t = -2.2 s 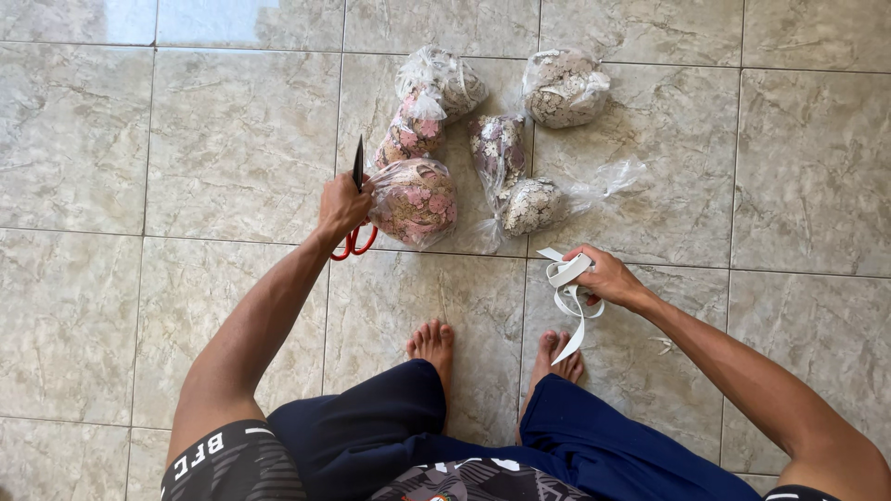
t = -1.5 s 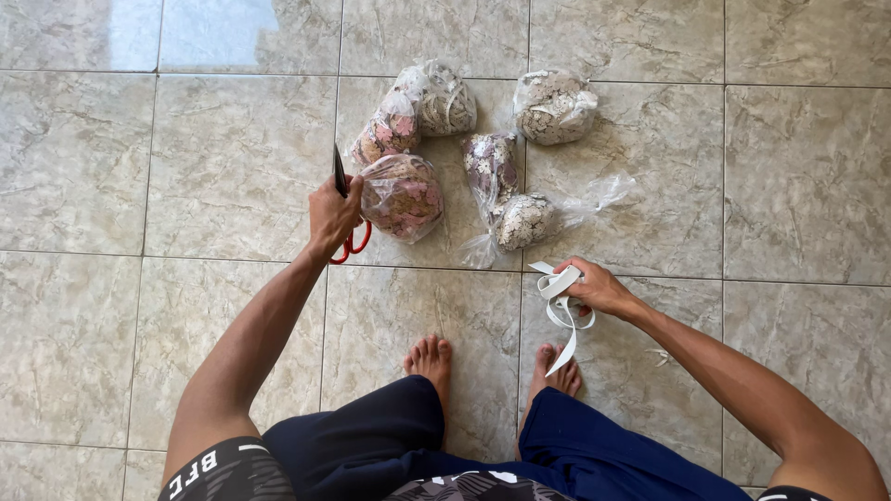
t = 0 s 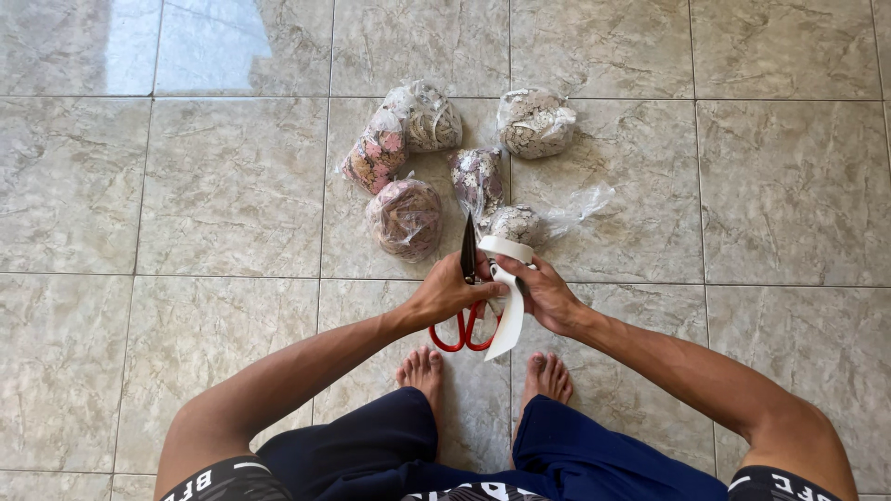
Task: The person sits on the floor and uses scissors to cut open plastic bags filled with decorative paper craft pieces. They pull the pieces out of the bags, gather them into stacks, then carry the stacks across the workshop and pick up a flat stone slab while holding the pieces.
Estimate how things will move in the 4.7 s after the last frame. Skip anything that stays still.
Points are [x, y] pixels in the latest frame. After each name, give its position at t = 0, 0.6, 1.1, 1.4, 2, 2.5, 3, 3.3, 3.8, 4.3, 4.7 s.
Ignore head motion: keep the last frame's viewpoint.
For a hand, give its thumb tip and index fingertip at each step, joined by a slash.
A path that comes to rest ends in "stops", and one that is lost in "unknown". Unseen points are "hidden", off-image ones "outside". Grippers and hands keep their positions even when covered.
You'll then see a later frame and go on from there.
red-handled scissors: [466, 288] [462, 295] [461, 289] [479, 296] [475, 286] [452, 295] [441, 290] [399, 222] [390, 221] [347, 225] [350, 253]
white elastic strap: [507, 278] [509, 290] [520, 267] [513, 266] [504, 278] [484, 278] [528, 276] [563, 283] [551, 288] [536, 252] [540, 296]
small bag of white flower pieces: [514, 227] [514, 227] [514, 227] [514, 227] [514, 227] [514, 227] [514, 227] [514, 227] [514, 227] [509, 229] [499, 259]
left hand: [503, 290]/[484, 283] [500, 286]/[485, 287] [496, 276]/[492, 260] [514, 295]/[490, 267] [503, 311]/[497, 249] [475, 282]/[459, 291] [481, 287]/[465, 291] [429, 198]/[408, 198] [417, 207]/[391, 197] [381, 209]/[354, 206] [366, 239]/[352, 234]
right hand: [505, 259]/[495, 254] [500, 314]/[493, 285] [524, 252]/[514, 245] [516, 246]/[505, 244] [501, 271]/[486, 272] [461, 332]/[485, 231] [512, 282]/[517, 263] [551, 286]/[554, 273] [538, 294]/[543, 278] [532, 264]/[534, 244] [536, 310]/[532, 288]

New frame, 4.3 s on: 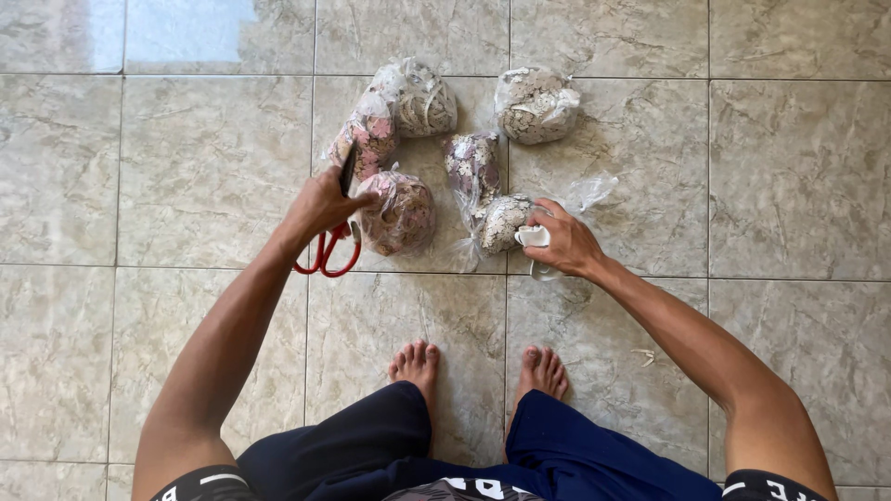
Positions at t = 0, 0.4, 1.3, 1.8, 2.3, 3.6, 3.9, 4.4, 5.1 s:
red-handled scissors: [338, 213] [342, 240] [347, 216] [344, 237] [339, 232] [344, 229] [352, 218] [352, 229] [365, 159]
white elastic strap: [535, 241] [537, 286] [536, 288] [534, 291] [536, 294] [550, 308] [556, 316] [554, 320] [546, 325]
round bag of pink pieces: [397, 213] [388, 217] [392, 214] [382, 220] [379, 213] [384, 200] [392, 197] [396, 206] [385, 197]
long bag of pink flower pieces: [363, 141] [363, 141] [363, 141] [363, 141] [363, 141] [363, 141] [363, 141] [363, 141] [371, 122]
small bag of white flower pieces: [505, 223] [495, 255] stops
left hand: [373, 196]/[345, 192] [359, 226]/[344, 220] [384, 201]/[351, 199] [364, 216]/[342, 211] [352, 209]/[348, 207] [363, 207]/[357, 208] [372, 211]/[357, 184] [381, 222]/[382, 204] [392, 140]/[359, 120]
right hand: [530, 253]/[532, 232] [533, 300]/[529, 277] [531, 305]/[525, 278] [528, 307]/[516, 274] [530, 311]/[515, 273] [542, 313]/[526, 280] [544, 321]/[530, 291] [545, 324]/[530, 291] [532, 327]/[519, 288]

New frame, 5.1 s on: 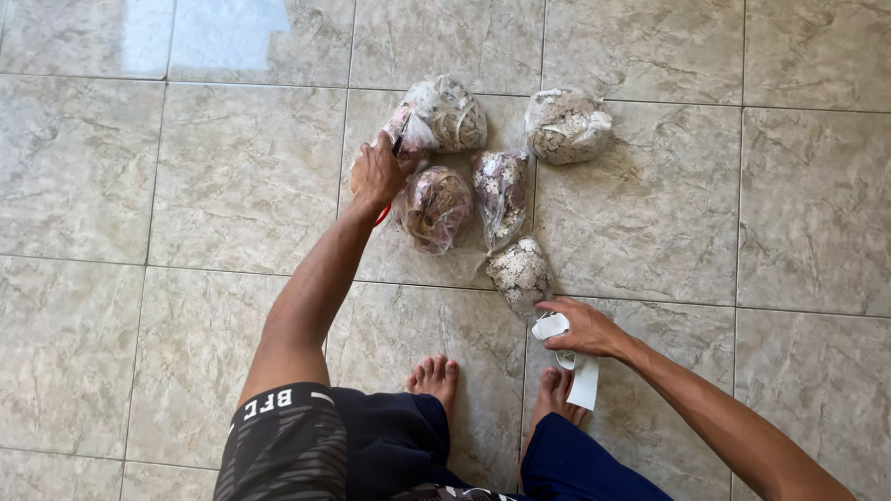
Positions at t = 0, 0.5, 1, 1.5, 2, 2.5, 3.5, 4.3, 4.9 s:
red-handled scissors: [390, 170] [304, 181] [371, 229] [438, 250] [424, 258] [430, 271] [430, 247] [422, 252] [413, 235]
white elastic strap: [562, 345] [560, 333] [574, 303] [553, 225] [547, 250] [545, 306] [549, 300] [551, 309] [553, 311]
long bag of pink flower pieces: [400, 135] [334, 158] [408, 205] [468, 255] [476, 254] [466, 255] [460, 259] [458, 261] [460, 250]
small bag of white flower pieces: [519, 273] [513, 312] [493, 301] [512, 272] [518, 245] [506, 259] [505, 259] [510, 254] [510, 254]
left hand: [418, 153]/[385, 132] [315, 147]/[322, 164] [390, 185]/[387, 206] [463, 223]/[462, 235] [440, 237]/[439, 237] [461, 268]/[439, 257] [451, 239]/[440, 231] [432, 246]/[447, 226] [418, 226]/[436, 201]
right hand: [549, 347]/[536, 306] [546, 332]/[522, 301] [579, 300]/[521, 257] [567, 194]/[521, 176] [540, 233]/[540, 224] [532, 305]/[524, 271] [533, 303]/[528, 258] [538, 315]/[530, 267] [539, 317]/[532, 268]

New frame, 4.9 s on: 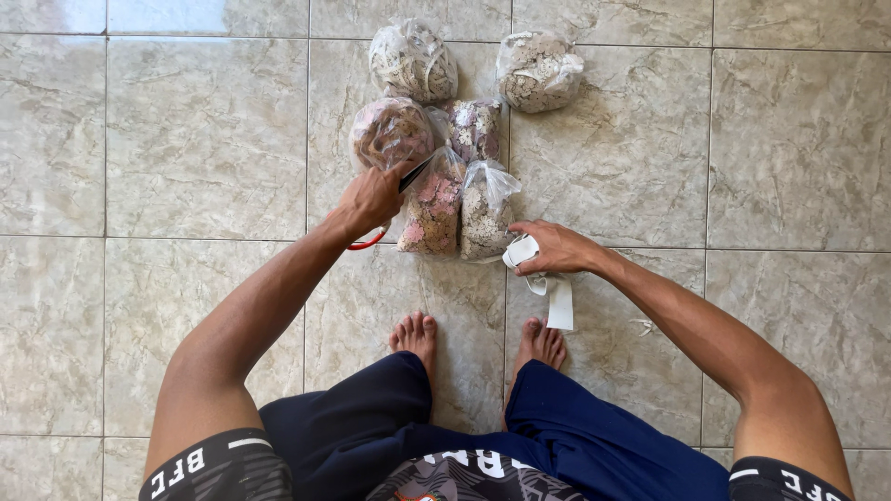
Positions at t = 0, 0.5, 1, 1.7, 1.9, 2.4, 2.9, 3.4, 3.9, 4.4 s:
red-handled scissors: [390, 199] [383, 208] [371, 197] [375, 189] [397, 224] [461, 246] [401, 265] [421, 251] [402, 192] [347, 146]
white elastic strap: [533, 267] [536, 268] [535, 268] [531, 246] [540, 205] [507, 212] [495, 265] [540, 227] [552, 159] [541, 112]
left hand: [395, 189]/[412, 162] [394, 198]/[405, 180] [388, 185]/[372, 129] [391, 173]/[377, 133] [437, 185]/[422, 180] [494, 229]/[484, 229] [425, 263]/[415, 250] [447, 245]/[445, 246] [416, 173]/[405, 172] [362, 139]/[357, 82]
right hand: [520, 273]/[512, 227] [523, 274]/[515, 229] [523, 275]/[515, 230] [528, 230]/[524, 218] [538, 192]/[542, 183] [493, 231]/[505, 193] [501, 291]/[488, 263] [537, 241]/[531, 220] [544, 168]/[548, 147] [537, 128]/[531, 52]

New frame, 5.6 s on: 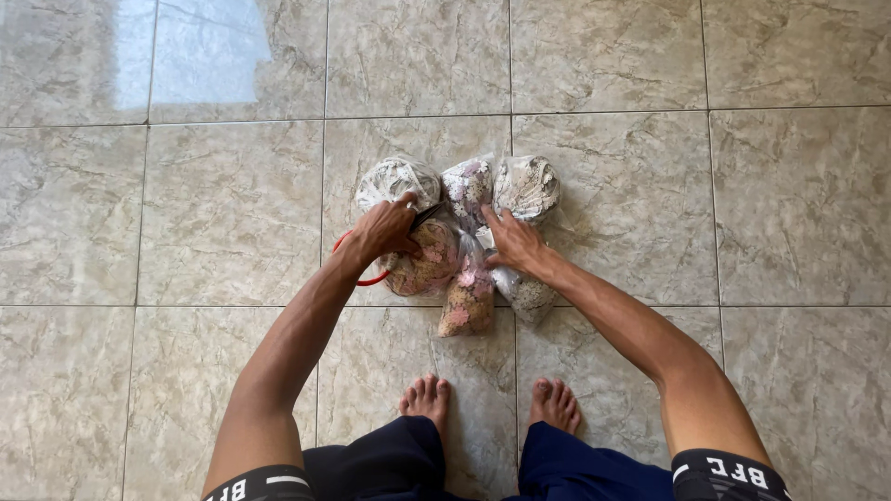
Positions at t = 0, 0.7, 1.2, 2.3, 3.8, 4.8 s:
red-handled scissors: [394, 237] [409, 237] [425, 231] [468, 286] [448, 259] outside
white elastic strap: [490, 245] [541, 264] [584, 230] [585, 250] [667, 227] outside
round bag of pink pieces: [419, 256] [430, 267] [447, 265] [474, 331] [505, 267] hidden
long bag of pink flower pieces: [468, 298] [473, 319] [508, 273] [538, 269] [595, 195] outside
round bag of white pieces: [398, 185] [397, 198] [400, 204] [433, 256] [415, 215] outside
round bag of beige pieces: [526, 188] [529, 191] [530, 187] [591, 208] [596, 241] outside
bag of purple and white flower pieces: [466, 185] [468, 189] [469, 183] [471, 195] [484, 197] outside
small bag of white flower pieces: [528, 291] [537, 319] [558, 287] [575, 342] [645, 255] hidden
left hand: [421, 258]/[404, 227] [431, 257]/[460, 200] [455, 254]/[493, 205] [495, 303]/[508, 231] [482, 246]/[459, 232] outside
right hand: [481, 267]/[481, 199] [482, 265]/[472, 269] [535, 217]/[510, 210] [572, 258]/[575, 225] [639, 233]/[663, 206] outside

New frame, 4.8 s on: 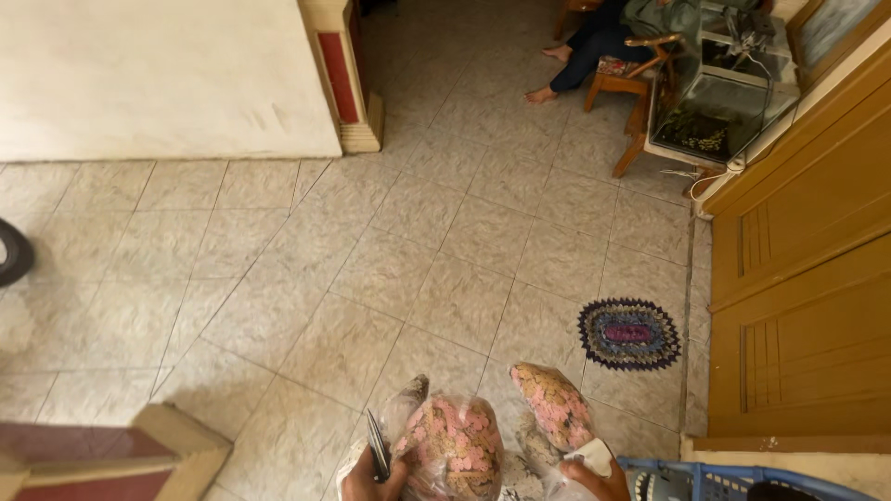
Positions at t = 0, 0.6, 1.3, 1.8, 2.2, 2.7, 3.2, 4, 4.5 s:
red-handled scissors: [380, 456] [386, 218] [431, 51] outside outside outside outside outside outside
white elastic strap: [589, 458] [537, 237] [544, 57] [532, 9] outside outside outside outside outside
round bag of pink pieces: [451, 447] [428, 202] [470, 51] outside outside outside outside outside outside
long bag of pink flower pieces: [553, 405] [510, 199] [526, 37] outside outside outside outside outside outside
round bag of white pieces: [354, 473] [340, 196] [418, 29] outside outside outside outside hidden hidden
round bag of beige pieces: [537, 443] [494, 226] [511, 57] [502, 10] outside outside outside outside outside
bag of purple and white flower pieces: [406, 404] [386, 164] [461, 26] outside outside outside outside outside outside
small bag of white flower pieces: [517, 480] [467, 251] [502, 75] [486, 24] outside outside outside outside outside
left hand: [399, 458]/[382, 442] [407, 215]/[386, 206] [443, 56]/[451, 46] outside outside outside outside outside outside
right hand: [572, 456]/[571, 444] [517, 240]/[525, 225] [529, 60]/[535, 54] [518, 11]/[522, 12] outside outside outside outside outside

